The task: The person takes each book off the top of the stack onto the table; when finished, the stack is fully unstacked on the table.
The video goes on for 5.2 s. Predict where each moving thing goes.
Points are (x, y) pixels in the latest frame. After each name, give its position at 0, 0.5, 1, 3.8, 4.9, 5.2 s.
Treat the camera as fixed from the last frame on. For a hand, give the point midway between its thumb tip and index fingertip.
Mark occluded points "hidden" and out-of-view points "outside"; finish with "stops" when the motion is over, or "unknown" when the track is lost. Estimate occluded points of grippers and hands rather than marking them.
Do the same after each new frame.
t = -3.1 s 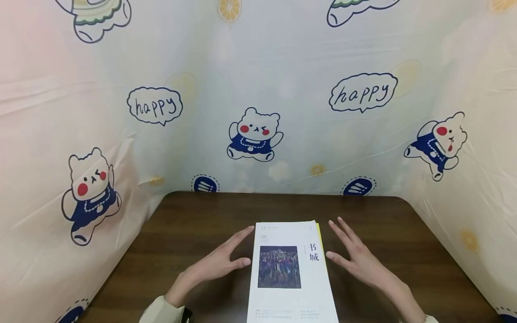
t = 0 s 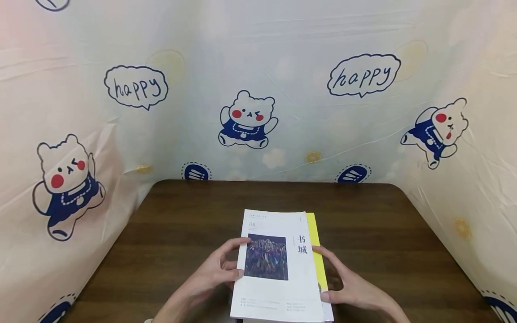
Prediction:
white book with dark painting on cover: (277, 262) (266, 258) (236, 243) (181, 208) stops
left hand: (241, 257) (231, 257) (198, 244) (154, 203) (186, 210) (210, 220)

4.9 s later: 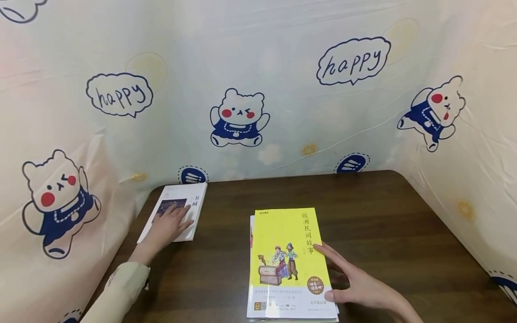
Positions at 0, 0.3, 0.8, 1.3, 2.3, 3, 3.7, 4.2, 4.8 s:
yellow folk tales book: (290, 261) (290, 261) (290, 261) (287, 258) (276, 255) (265, 249) (227, 204) (220, 189) (213, 181)
left hand: (183, 214) (208, 223) (238, 249) (248, 262) (241, 262) (232, 258) (196, 216) (190, 198) (184, 188)

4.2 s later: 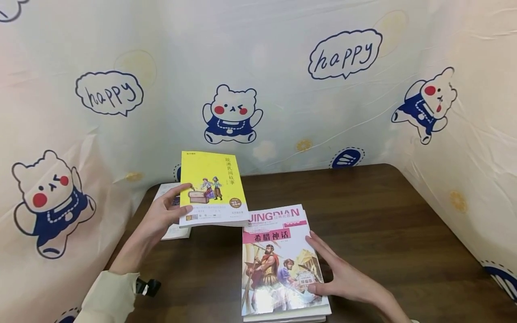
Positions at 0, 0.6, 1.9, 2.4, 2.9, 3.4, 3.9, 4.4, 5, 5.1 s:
yellow folk tales book: (212, 187) (205, 179) (221, 189) (221, 199) (221, 204) stops
left hand: (183, 196) (178, 186) (196, 194) (196, 206) (198, 212) (198, 214) (201, 216) (206, 218) (212, 221) (214, 222)

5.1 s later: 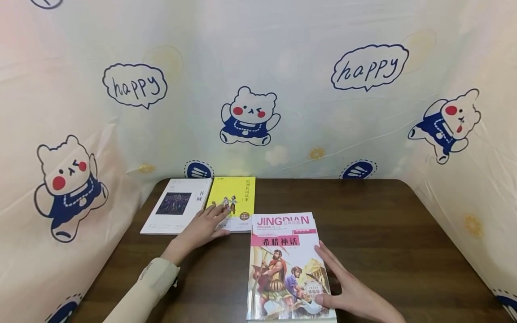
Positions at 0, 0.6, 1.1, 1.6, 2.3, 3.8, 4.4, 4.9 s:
pink and white Greek myths book: (289, 265) (289, 265) (290, 263) (295, 268) (302, 275) (315, 284) (324, 281) (344, 253)
left hand: (223, 221) (235, 254) (246, 282) stops
right hand: (309, 268) (309, 268) (311, 267) (318, 273) (325, 282) (344, 287) (351, 284) (367, 258)

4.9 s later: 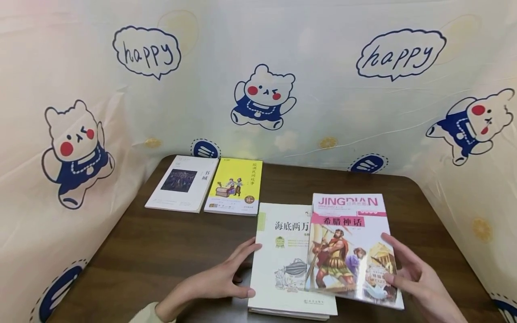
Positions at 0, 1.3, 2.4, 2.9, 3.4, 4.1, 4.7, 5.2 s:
pink and white Greek myths book: (352, 247) (322, 177) (298, 181) (285, 186) stops
right hand: (377, 253) (337, 176) (307, 183) (298, 189) (296, 195) (298, 196) (324, 198) (309, 237)

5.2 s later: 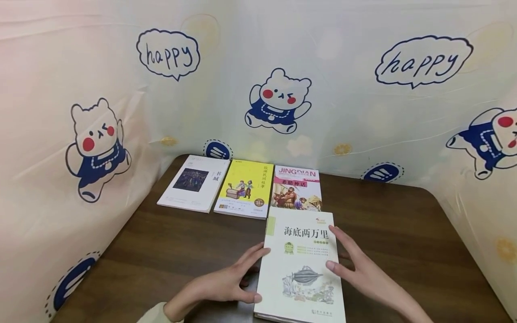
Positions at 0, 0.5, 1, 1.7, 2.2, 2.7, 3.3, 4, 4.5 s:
cream book with submarine drawing: (301, 264) (301, 264) (301, 264) (302, 263) (310, 263) (315, 265) (319, 267) (346, 261) (358, 256)
left hand: (258, 272) (259, 272) (260, 271) (257, 264) (263, 263) (267, 265) stops
right hand: (321, 244) (315, 258) (314, 265) (317, 265) (323, 264) (330, 266) (337, 267) (366, 263) (380, 260)

